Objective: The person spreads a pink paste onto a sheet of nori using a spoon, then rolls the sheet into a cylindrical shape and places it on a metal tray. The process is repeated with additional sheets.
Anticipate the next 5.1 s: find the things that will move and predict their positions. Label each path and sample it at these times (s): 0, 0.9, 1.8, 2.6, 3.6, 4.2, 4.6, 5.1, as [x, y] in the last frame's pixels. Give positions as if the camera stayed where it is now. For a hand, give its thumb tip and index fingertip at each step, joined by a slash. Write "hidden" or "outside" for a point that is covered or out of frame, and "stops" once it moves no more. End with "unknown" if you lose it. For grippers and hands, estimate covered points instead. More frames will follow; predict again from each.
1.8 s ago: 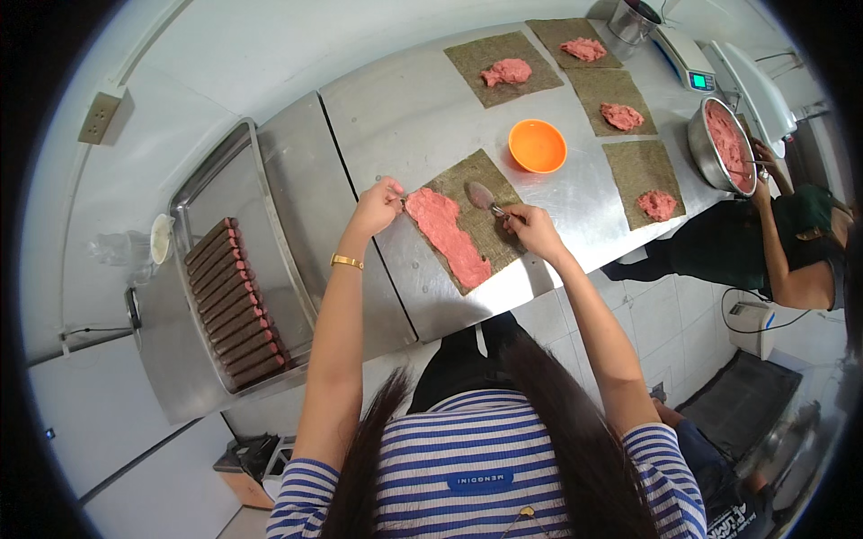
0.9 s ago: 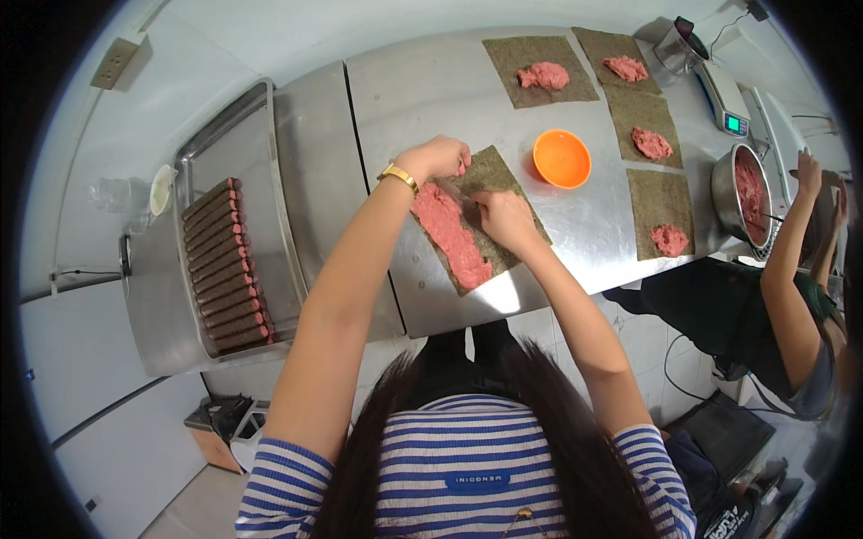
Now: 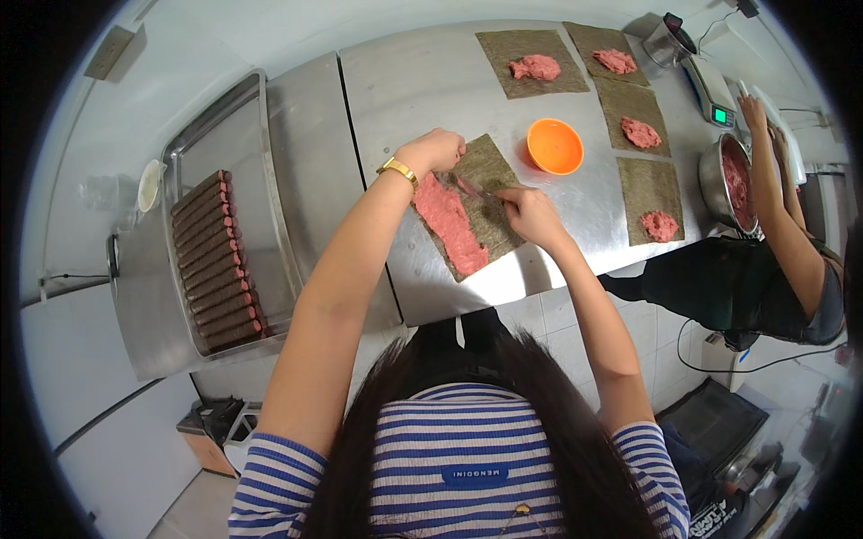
metal spoon: [481, 193] [470, 200] [464, 200] [446, 164] [417, 157] [440, 155] [462, 150] [453, 177]
left hand: [451, 156]/[459, 151] [445, 158]/[462, 151] [411, 247]/[412, 224] [424, 255]/[427, 225] [427, 251]/[426, 221] [428, 250]/[425, 219] [419, 244]/[417, 216] [403, 183]/[393, 174]
right hand: [511, 206]/[499, 196] [505, 214]/[490, 202] [500, 203]/[477, 190] [481, 160]/[460, 152] [427, 132]/[422, 142] [460, 133]/[448, 140] [488, 139]/[476, 141] [482, 177]/[467, 170]

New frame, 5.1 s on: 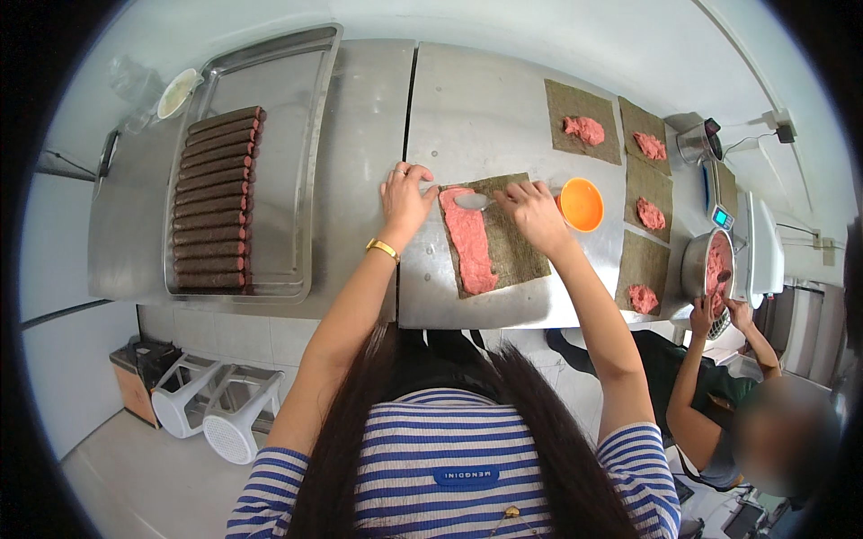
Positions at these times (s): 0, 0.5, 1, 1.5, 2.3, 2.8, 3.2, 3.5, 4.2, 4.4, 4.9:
metal spoon: [484, 201] [473, 206] [499, 198] [483, 214] [509, 296] [513, 275] [523, 234] [495, 215] [474, 183] stops
left hand: [433, 189]/[427, 177] [433, 189]/[425, 180] [448, 170]/[446, 168] [476, 181]/[478, 177] [476, 167]/[476, 159] [437, 254]/[435, 239] [449, 246]/[445, 234] [445, 229]/[445, 221] [437, 217]/[434, 204] [434, 211]/[426, 192] [433, 204]/[425, 187]
right hand: [511, 210]/[499, 199] [499, 212]/[492, 203] [529, 218]/[512, 203] [513, 231]/[497, 220] [535, 318]/[523, 305] [531, 303]/[521, 284] [543, 263]/[534, 242] [527, 233]/[515, 215] [497, 188]/[496, 185] [497, 184]/[498, 183] [490, 183]/[493, 183]

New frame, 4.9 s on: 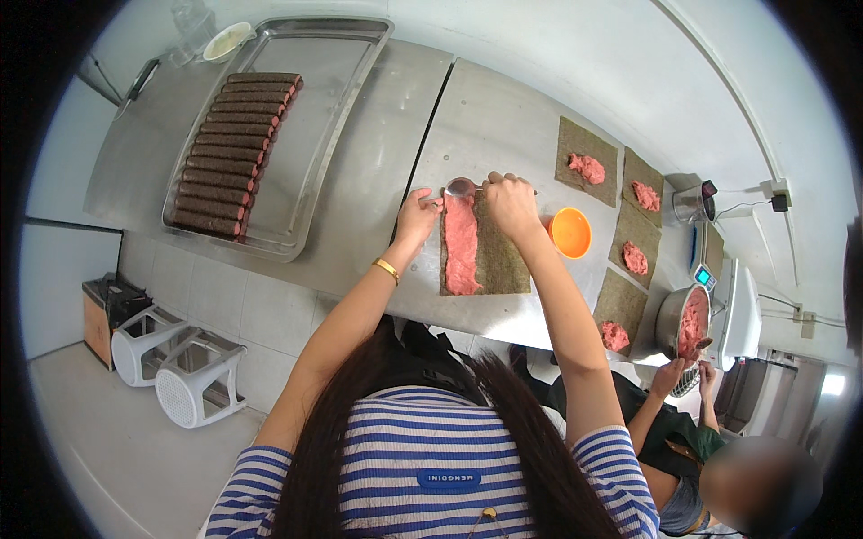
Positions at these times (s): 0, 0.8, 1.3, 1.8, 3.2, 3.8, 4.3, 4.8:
metal spoon: [473, 187] [494, 187] [471, 194] [478, 191] [497, 222] [484, 229] [491, 189] [470, 264]
left hand: [433, 206]/[429, 190] [437, 198]/[428, 186] [431, 199]/[426, 188] [430, 197]/[425, 186] [433, 200]/[425, 186] [431, 235]/[429, 227] [422, 262]/[421, 253] [428, 269]/[431, 261]
right hand: [491, 196]/[494, 197] [513, 198]/[514, 198] [490, 202]/[491, 200] [500, 202]/[501, 201] [516, 248]/[502, 237] [509, 244]/[502, 233] [511, 213]/[508, 204] [490, 280]/[493, 283]

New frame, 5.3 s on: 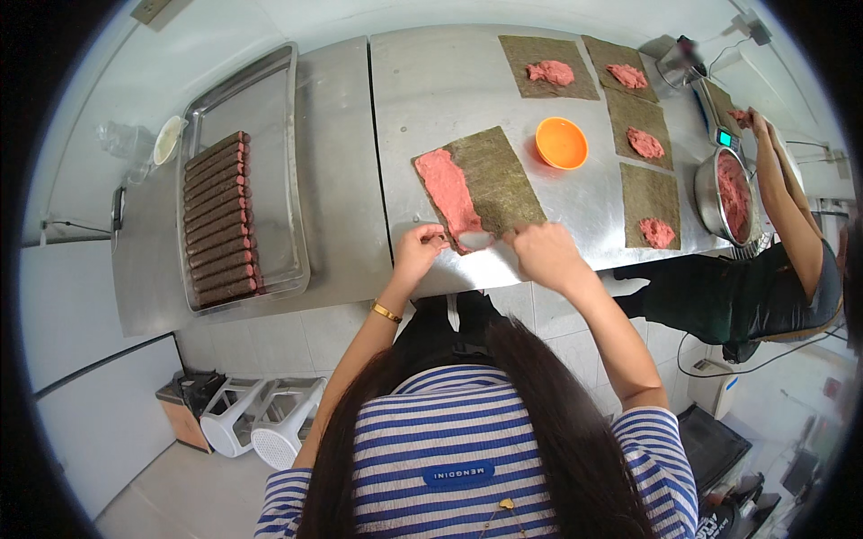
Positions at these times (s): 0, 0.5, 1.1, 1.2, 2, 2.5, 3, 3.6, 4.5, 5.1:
metal spoon: [488, 239] [486, 230] [484, 235] [488, 213] [499, 240] [501, 237] [464, 187] [469, 137] [473, 191] [503, 252]
left hand: [440, 236]/[443, 229] [440, 237]/[444, 228] [441, 237]/[444, 228] [441, 238]/[445, 229] [449, 242]/[443, 236] [441, 244]/[437, 237] [441, 245]/[437, 238] [425, 233]/[424, 227] [457, 140]/[465, 138] [460, 138]/[464, 133]
right hand: [519, 248]/[519, 247] [512, 236]/[515, 239] [509, 232]/[511, 230] [511, 223]/[514, 221] [521, 247]/[523, 244] [530, 239]/[518, 227] [491, 187]/[481, 179] [498, 150]/[488, 145] [508, 210]/[493, 200] [532, 273]/[521, 258]

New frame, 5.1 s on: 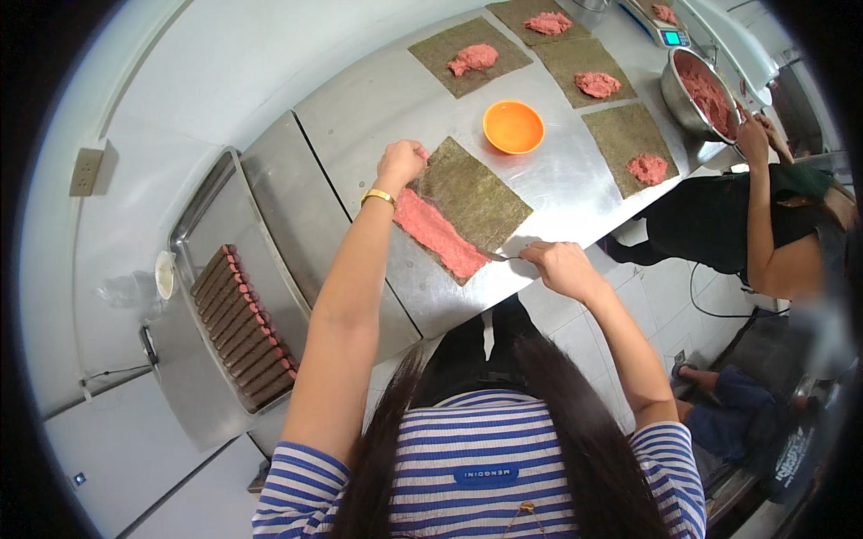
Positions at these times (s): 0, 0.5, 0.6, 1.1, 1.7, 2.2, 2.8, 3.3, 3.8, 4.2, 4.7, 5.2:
metal spoon: [504, 257] [511, 255] [489, 259] [468, 234] [453, 223] [463, 212] [417, 180] [414, 191] [462, 225] [497, 252] [482, 255] [485, 236]
left hand: [421, 163]/[423, 156] [401, 247]/[406, 239] [409, 257]/[415, 248] [405, 240]/[409, 234] [394, 236]/[399, 230] [410, 258]/[400, 242] [425, 264]/[415, 251] [426, 265]/[415, 251] [428, 263]/[415, 250] [441, 265]/[417, 248] stops
right hand: [541, 266]/[524, 256] [534, 279]/[520, 257] [526, 284]/[509, 260] [505, 254]/[487, 233] [485, 236]/[471, 219] [499, 207]/[477, 201] [461, 169]/[436, 168] [445, 169]/[426, 170] [501, 215]/[483, 212] [534, 242]/[516, 239] [522, 252]/[503, 244] [525, 240]/[505, 227]

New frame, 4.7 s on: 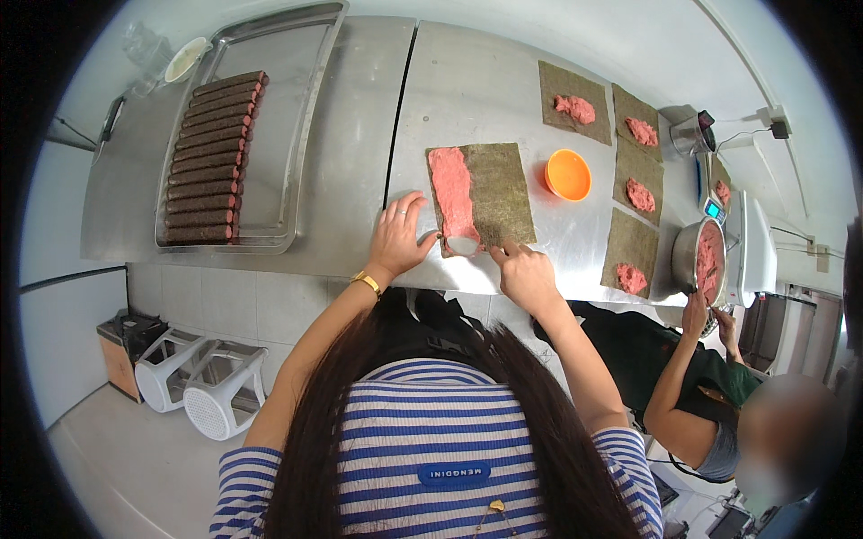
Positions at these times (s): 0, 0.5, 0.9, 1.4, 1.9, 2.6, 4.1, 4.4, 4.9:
metal spoon: [473, 247] [487, 234] [479, 261] [490, 249] [483, 232] [475, 191] [498, 227] [482, 190] [480, 230]
right hand: [508, 267]/[496, 250] [516, 259]/[509, 238] [505, 277]/[502, 263] [524, 267]/[514, 248] [519, 233]/[505, 223] [509, 199]/[498, 186] [523, 246]/[513, 236] [509, 214]/[497, 202] [515, 249]/[503, 235]

